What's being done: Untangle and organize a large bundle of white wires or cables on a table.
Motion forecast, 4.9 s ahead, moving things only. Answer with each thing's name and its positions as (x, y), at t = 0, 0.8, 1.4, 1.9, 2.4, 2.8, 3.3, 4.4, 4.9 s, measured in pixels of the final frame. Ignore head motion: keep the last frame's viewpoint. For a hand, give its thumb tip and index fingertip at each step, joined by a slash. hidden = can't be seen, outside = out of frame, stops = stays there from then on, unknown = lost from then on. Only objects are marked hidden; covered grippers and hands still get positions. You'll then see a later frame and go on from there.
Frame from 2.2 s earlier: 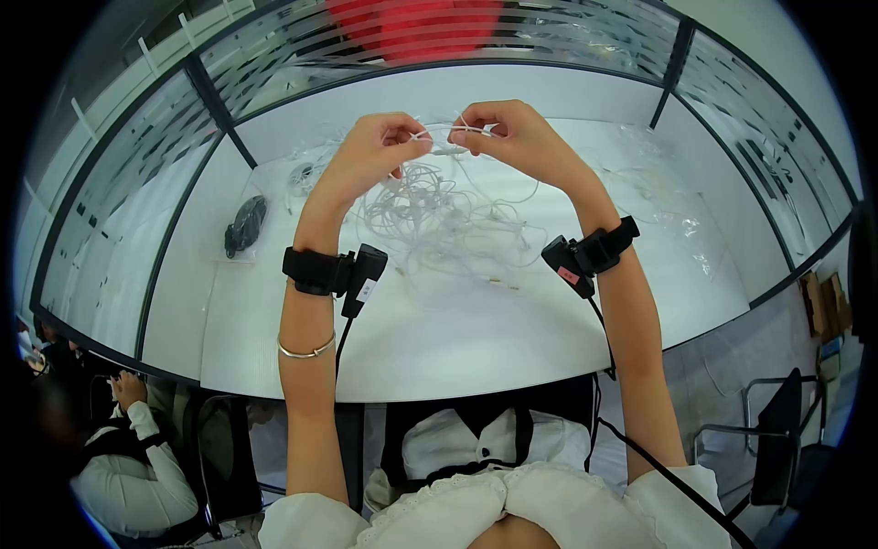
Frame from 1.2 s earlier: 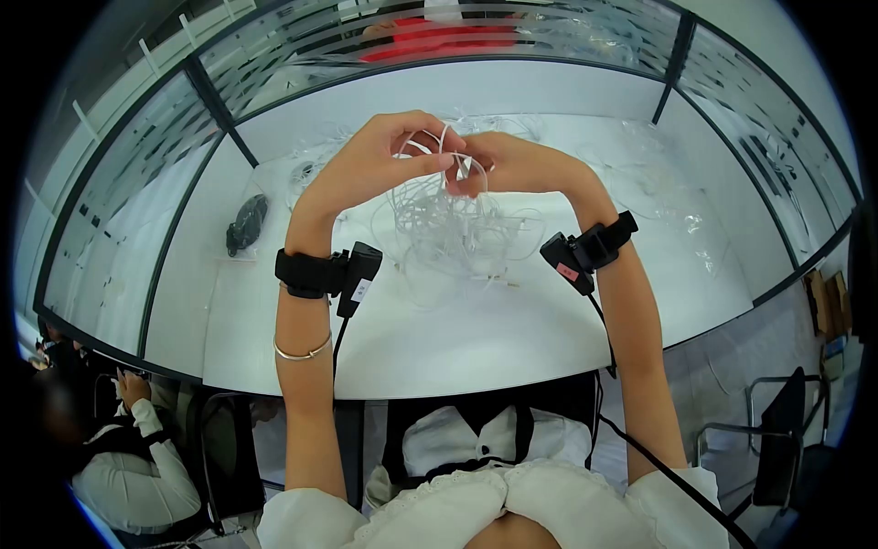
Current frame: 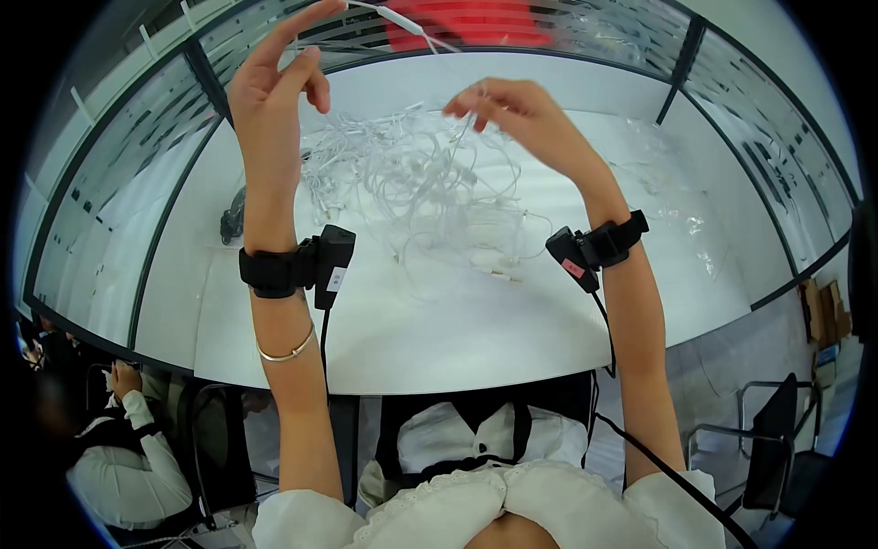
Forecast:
tangled bundle of white earphone cables: (432, 185) (462, 197) (483, 221) (463, 190) (464, 176) (456, 198) (457, 157) (469, 198) (467, 179)
left hand: (313, 47)/(336, 12) (459, 158)/(452, 146) (469, 201)/(443, 186) (437, 138)/(410, 144) (384, 85)/(379, 102) (386, 83)/(396, 91) (326, 80)/(337, 64) (353, 66)/(361, 44) (265, 70)/(266, 51)
right hand: (467, 99)/(453, 112) (529, 36)/(495, 55) (494, 95)/(496, 127) (506, 162)/(509, 154) (517, 100)/(524, 101) (513, 150)/(511, 162) (559, 56)/(544, 76) (455, 154)/(457, 148) (535, 96)/(523, 98)

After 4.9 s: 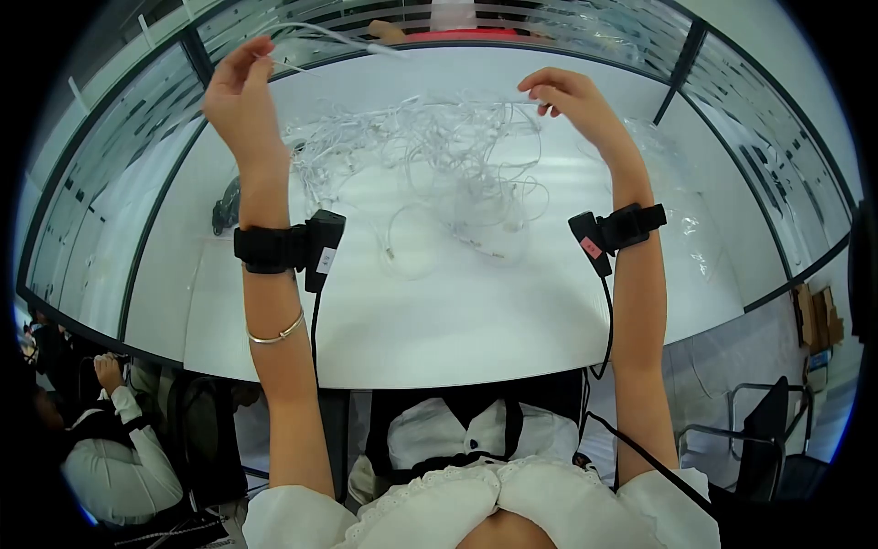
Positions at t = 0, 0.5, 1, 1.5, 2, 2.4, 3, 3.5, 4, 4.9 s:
tangled bundle of white earphone cables: (464, 172) (447, 198) (440, 188) (448, 204) (440, 202) (445, 198) (429, 206) (426, 175) (478, 163) (491, 152)
left hand: (261, 57)/(263, 38) (288, 43)/(293, 21) (281, 42)/(292, 15) (288, 35)/(291, 13) (279, 38)/(289, 13) (280, 35)/(285, 15) (263, 25)/(259, 8) (183, 58)/(169, 55) (260, 64)/(311, 87) (251, 91)/(245, 55)
right hand: (535, 90)/(522, 92) (486, 165)/(474, 152) (470, 157)/(452, 139) (444, 181)/(433, 156) (471, 206)/(452, 185) (458, 157)/(453, 150) (431, 153)/(415, 139) (480, 75)/(458, 77) (545, 46)/(536, 86) (603, 42)/(602, 78)

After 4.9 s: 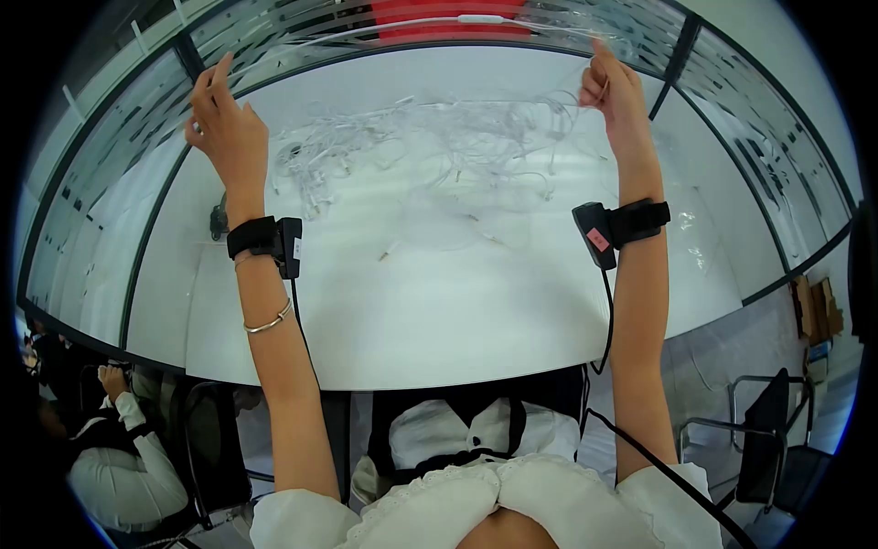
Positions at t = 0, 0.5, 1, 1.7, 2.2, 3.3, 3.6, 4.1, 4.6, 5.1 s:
tangled bundle of white earphone cables: (487, 154) (497, 162) (530, 170) (535, 171) (565, 179) (530, 170) (447, 203) (431, 210) (455, 179) (450, 185)
left hand: (245, 97)/(238, 60) (201, 94)/(237, 93) (212, 103)/(197, 111) (224, 164)/(219, 161) (444, 164)/(444, 124) (287, 21)/(294, 63) (263, 30)/(294, 37) (274, 20)/(314, 23) (200, 69)/(222, 63) (258, 55)/(279, 59)
right hand: (598, 41)/(598, 77) (595, 69)/(608, 103) (622, 81)/(631, 108) (604, 96)/(602, 103) (579, 59)/(554, 50) (563, 111)/(549, 99) (508, 127)/(494, 127) (403, 195)/(404, 175) (445, 130)/(459, 125) (439, 136)/(447, 119)

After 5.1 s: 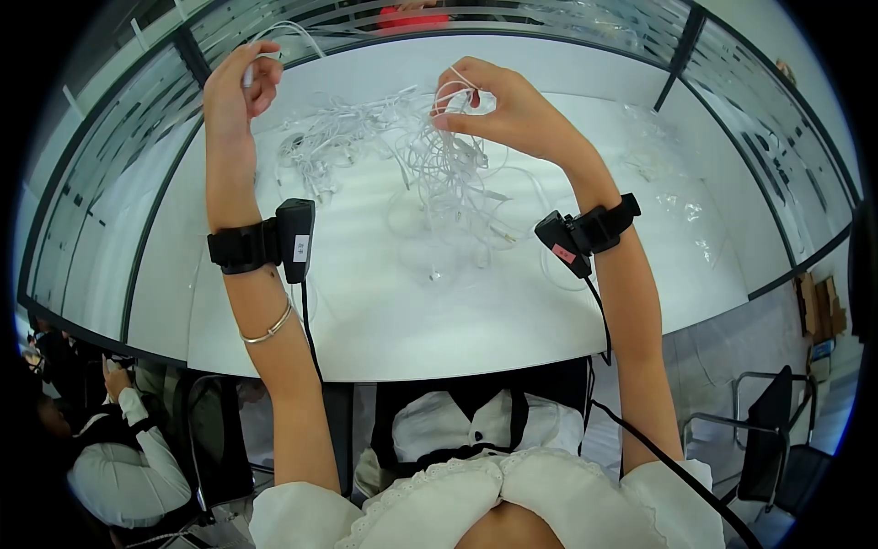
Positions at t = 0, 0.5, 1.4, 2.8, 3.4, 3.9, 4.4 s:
tangled bundle of white earphone cables: (450, 172) (475, 150) (458, 162) (446, 199) (414, 229) (422, 210) (445, 188)
left hand: (254, 45)/(276, 48) (226, 55)/(245, 53) (429, 117)/(431, 122) (264, 39)/(295, 44) (324, 20)/(353, 17) (237, 30)/(267, 17) (238, 47)/(266, 43)
right hand: (438, 121)/(447, 105) (455, 107)/(452, 98) (448, 124)/(457, 112) (553, 54)/(547, 59) (356, 206)/(347, 184) (413, 100)/(404, 120) (547, 21)/(549, 39)

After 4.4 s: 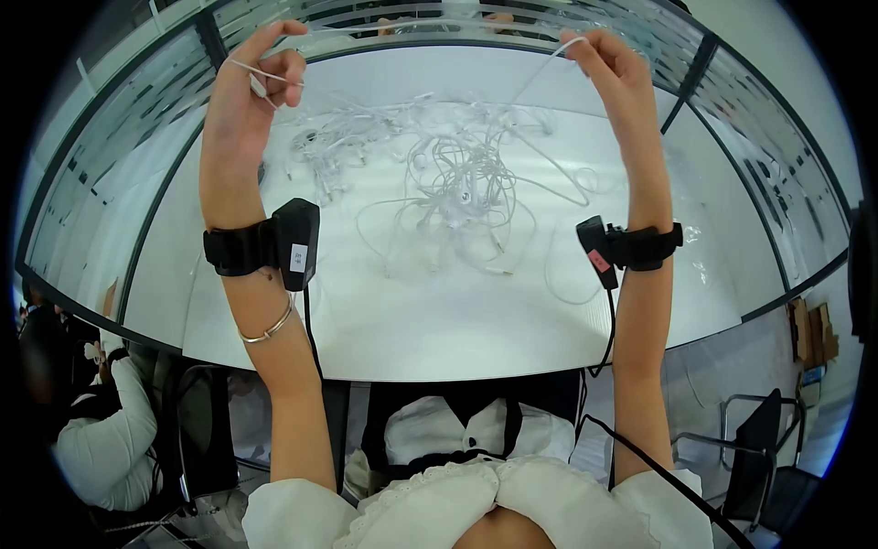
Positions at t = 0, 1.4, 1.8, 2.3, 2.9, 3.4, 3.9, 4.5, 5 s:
tangled bundle of white earphone cables: (462, 192) (459, 177) (508, 176) (524, 185) (478, 184) (483, 191) (483, 193) (487, 196) (483, 147)
left hand: (273, 33)/(301, 33) (349, 26)/(386, 19) (349, 23)/(390, 5) (366, 20)/(407, 9) (401, 83)/(421, 87) (473, 126)/(493, 122) (487, 142)/(494, 126) (410, 56)/(426, 44) (228, 24)/(234, 14)
right hand: (571, 42)/(570, 59) (473, 80)/(463, 94) (531, 50)/(510, 82) (546, 40)/(505, 87) (478, 122)/(477, 135) (517, 143)/(507, 134) (510, 181)/(504, 147) (489, 142)/(471, 121) (502, 109)/(504, 109)

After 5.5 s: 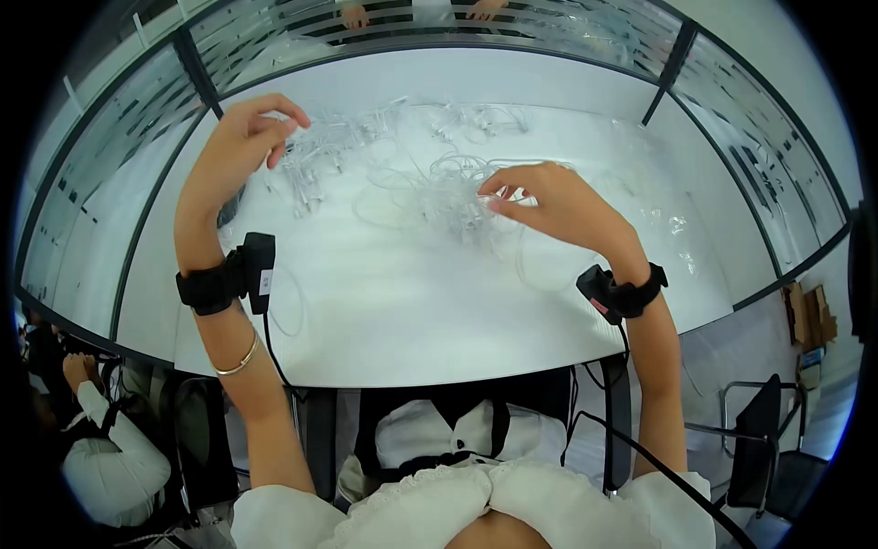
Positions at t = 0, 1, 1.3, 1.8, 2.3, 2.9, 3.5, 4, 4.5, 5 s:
tangled bundle of white earphone cables: (460, 199) (442, 226) (441, 223) (433, 195) (466, 172) (449, 196) (459, 197) (508, 189) (463, 119) (453, 132)
left hand: (292, 127)/(301, 131) (294, 226)/(294, 208) (277, 204)/(280, 197) (405, 194)/(398, 183) (392, 170)/(388, 156) (393, 176)/(392, 152) (376, 186)/(389, 175) (409, 188)/(413, 196) (441, 104)/(442, 90) (449, 128)/(449, 126)
right hand: (495, 203)/(493, 192) (443, 218)/(436, 206) (435, 225)/(440, 214) (449, 159)/(456, 168) (505, 131)/(512, 148) (491, 138)/(489, 125) (491, 126)/(484, 126) (560, 96)/(542, 98) (476, 45)/(469, 58) (469, 88)/(465, 87)

